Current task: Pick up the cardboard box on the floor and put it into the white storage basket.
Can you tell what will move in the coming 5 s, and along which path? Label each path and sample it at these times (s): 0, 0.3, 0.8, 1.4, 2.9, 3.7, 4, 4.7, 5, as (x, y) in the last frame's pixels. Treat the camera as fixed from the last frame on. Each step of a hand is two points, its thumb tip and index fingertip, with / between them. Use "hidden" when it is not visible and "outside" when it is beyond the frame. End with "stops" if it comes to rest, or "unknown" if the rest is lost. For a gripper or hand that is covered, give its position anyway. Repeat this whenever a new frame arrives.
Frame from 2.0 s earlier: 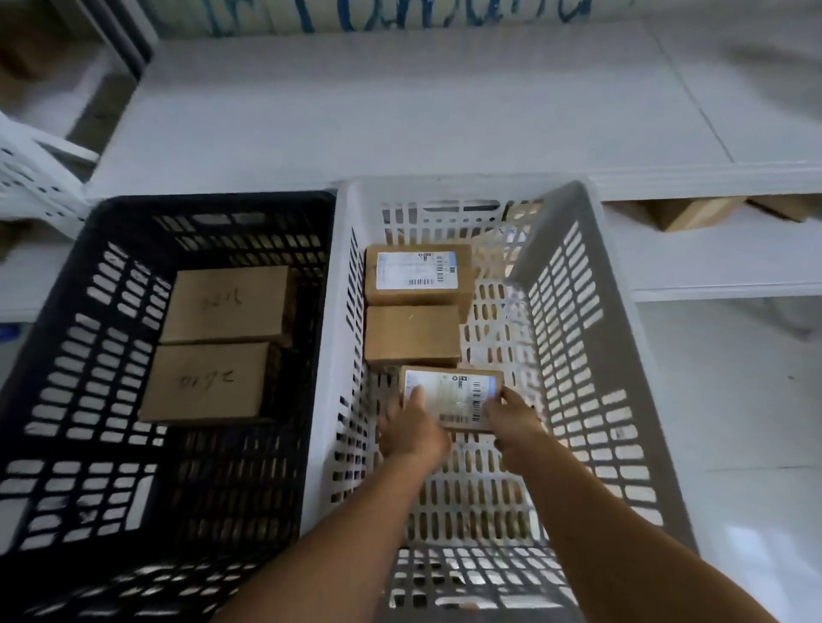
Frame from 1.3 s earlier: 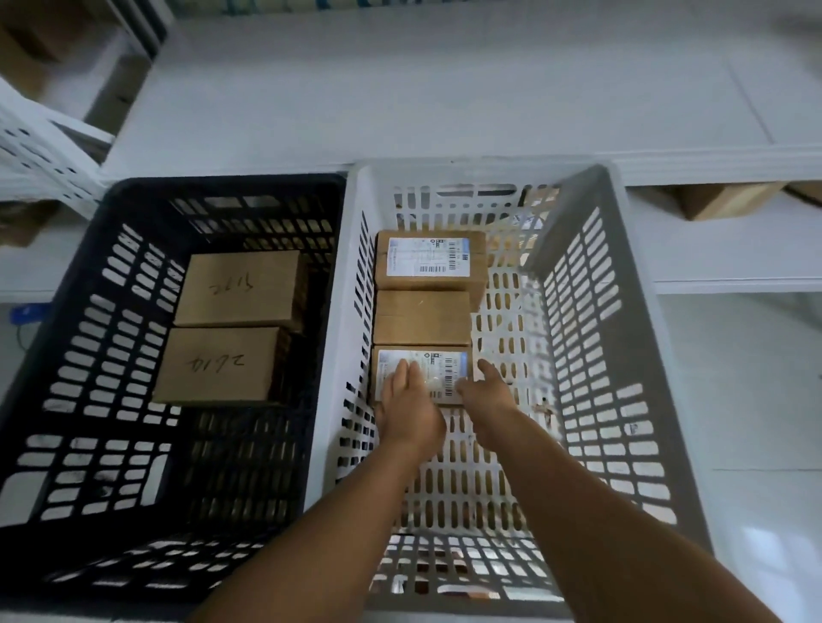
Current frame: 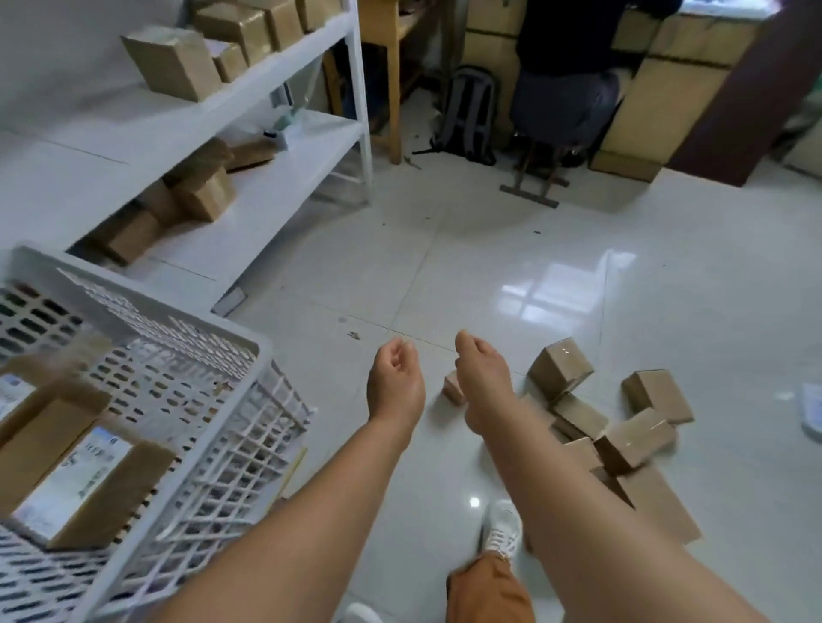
small taped cardboard box with large shipping label: (453, 387) (453, 387) (453, 387) (453, 387) (502, 266) (403, 214) (252, 235) (42, 460) (109, 469)
left hand: (405, 341)/(400, 337) (479, 324)/(476, 333) (475, 330)/(467, 345) (447, 361)/(446, 374) (448, 255)/(466, 273) (336, 213)/(337, 226) (177, 215)/(192, 231) outside (78, 494)/(44, 502)
right hand: (461, 334)/(452, 338) (546, 313)/(532, 322) (539, 305)/(530, 313) (489, 342)/(486, 347) (540, 237)/(522, 263) (437, 168)/(430, 199) (296, 167)/(287, 202) (92, 378)/(110, 401) (132, 417)/(140, 417)

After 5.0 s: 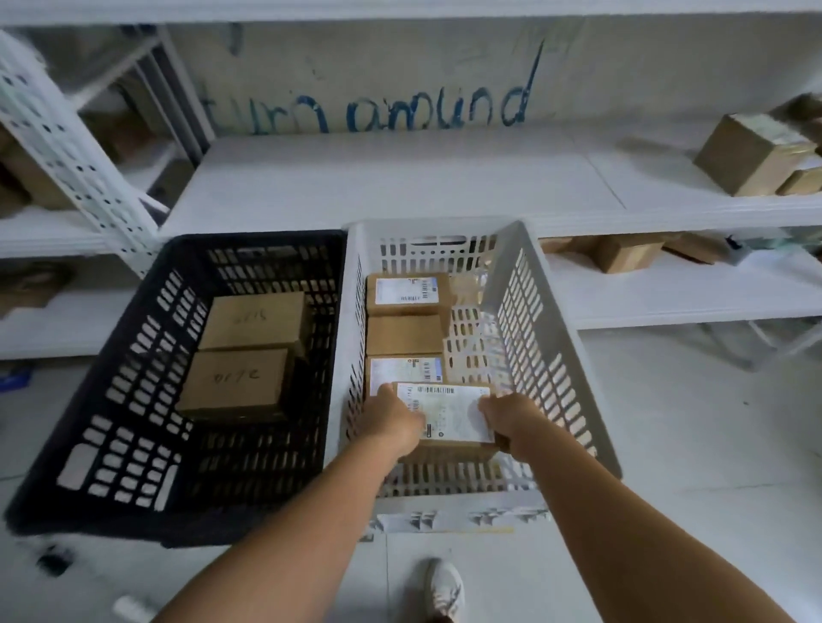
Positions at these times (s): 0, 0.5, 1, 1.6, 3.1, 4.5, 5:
small taped cardboard box with large shipping label: (443, 419) (436, 425) (411, 420) (403, 435) stops
left hand: (422, 415)/(402, 393) (430, 433)/(415, 414) (420, 439)/(397, 414) (479, 411)/(463, 393) outside outside outside
right hand: (481, 401)/(484, 406) (465, 427)/(467, 429) (439, 423)/(439, 430) (527, 415)/(514, 418) outside outside outside

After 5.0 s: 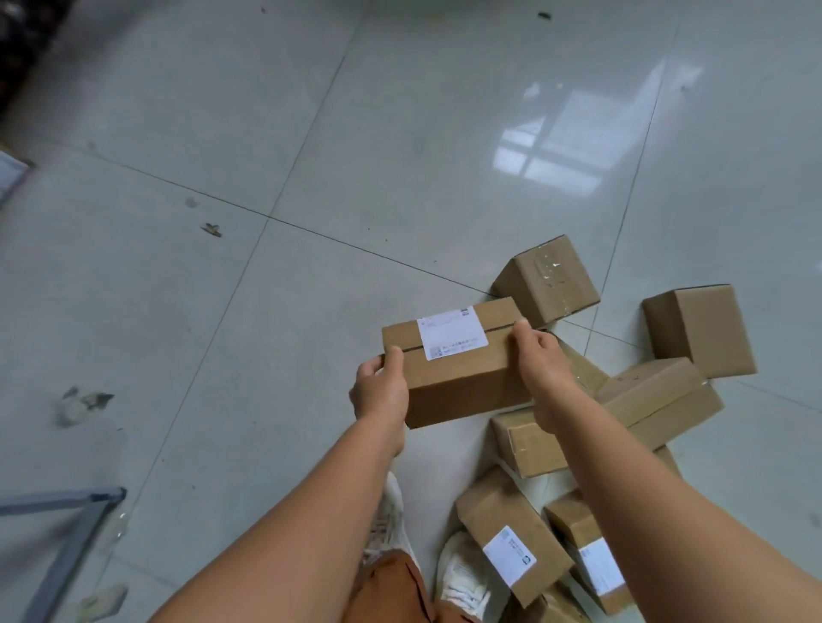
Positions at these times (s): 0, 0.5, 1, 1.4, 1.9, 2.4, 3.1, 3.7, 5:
larger cardboard box with small labels: (459, 361) (555, 381) hidden hidden hidden hidden hidden hidden hidden
left hand: (390, 347)/(392, 357) (238, 275)/(358, 346) unknown
right hand: (523, 315)/(517, 332) outside/(709, 277) unknown

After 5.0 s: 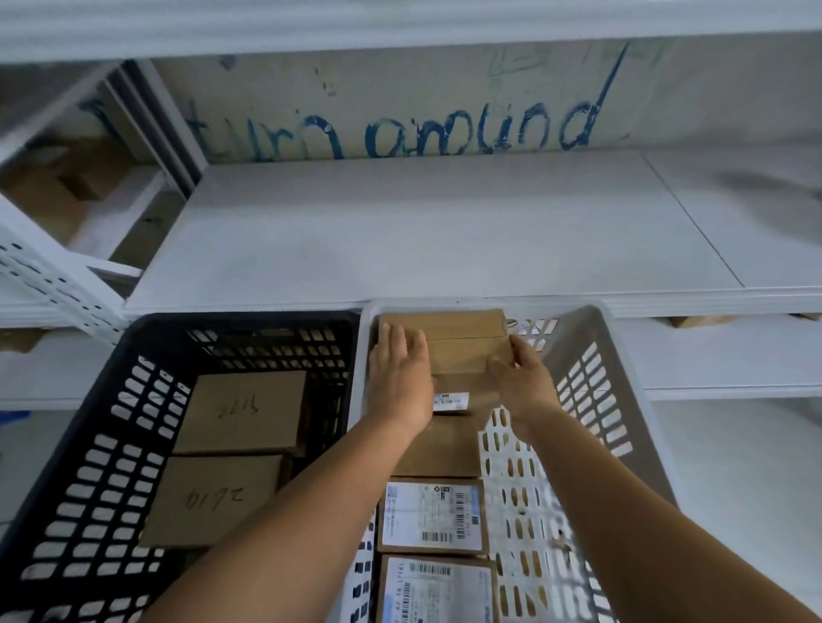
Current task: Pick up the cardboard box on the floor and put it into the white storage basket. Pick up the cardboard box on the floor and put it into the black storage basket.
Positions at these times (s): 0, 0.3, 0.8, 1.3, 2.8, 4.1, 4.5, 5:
left hand: (422, 367)/(412, 318) (403, 368)/(409, 317) (409, 373)/(404, 314) (492, 416)/(459, 380) unknown
right hand: (495, 362)/(505, 334) (488, 362)/(500, 333) (483, 365)/(509, 340) (556, 414)/(548, 396) unknown

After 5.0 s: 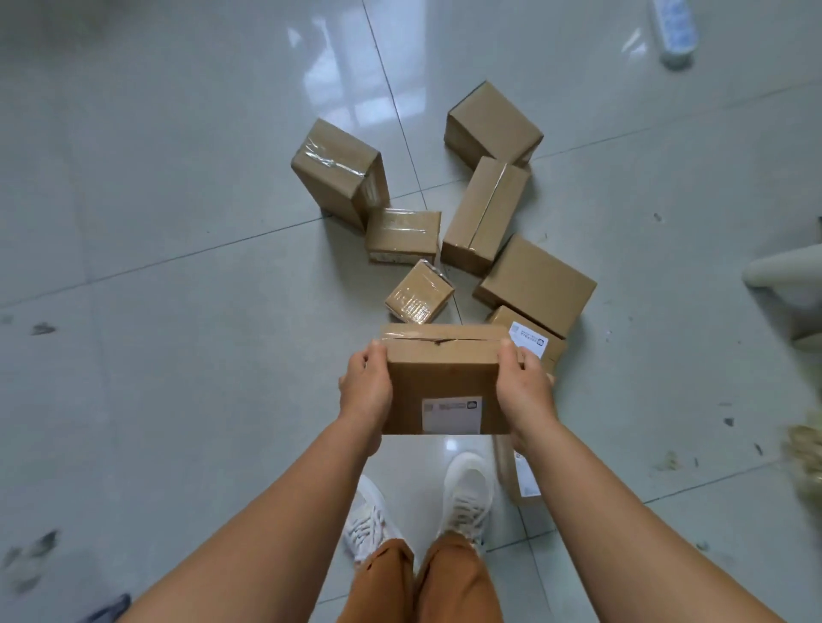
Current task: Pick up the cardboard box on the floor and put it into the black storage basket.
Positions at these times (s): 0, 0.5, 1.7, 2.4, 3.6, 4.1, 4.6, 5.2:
cardboard box marked 2617: (443, 379) (410, 295) hidden hidden outside outside outside outside
left hand: (371, 341)/(382, 352) (63, 238)/(184, 289) unknown
right hand: (513, 338)/(515, 344) (650, 151)/(546, 270) unknown

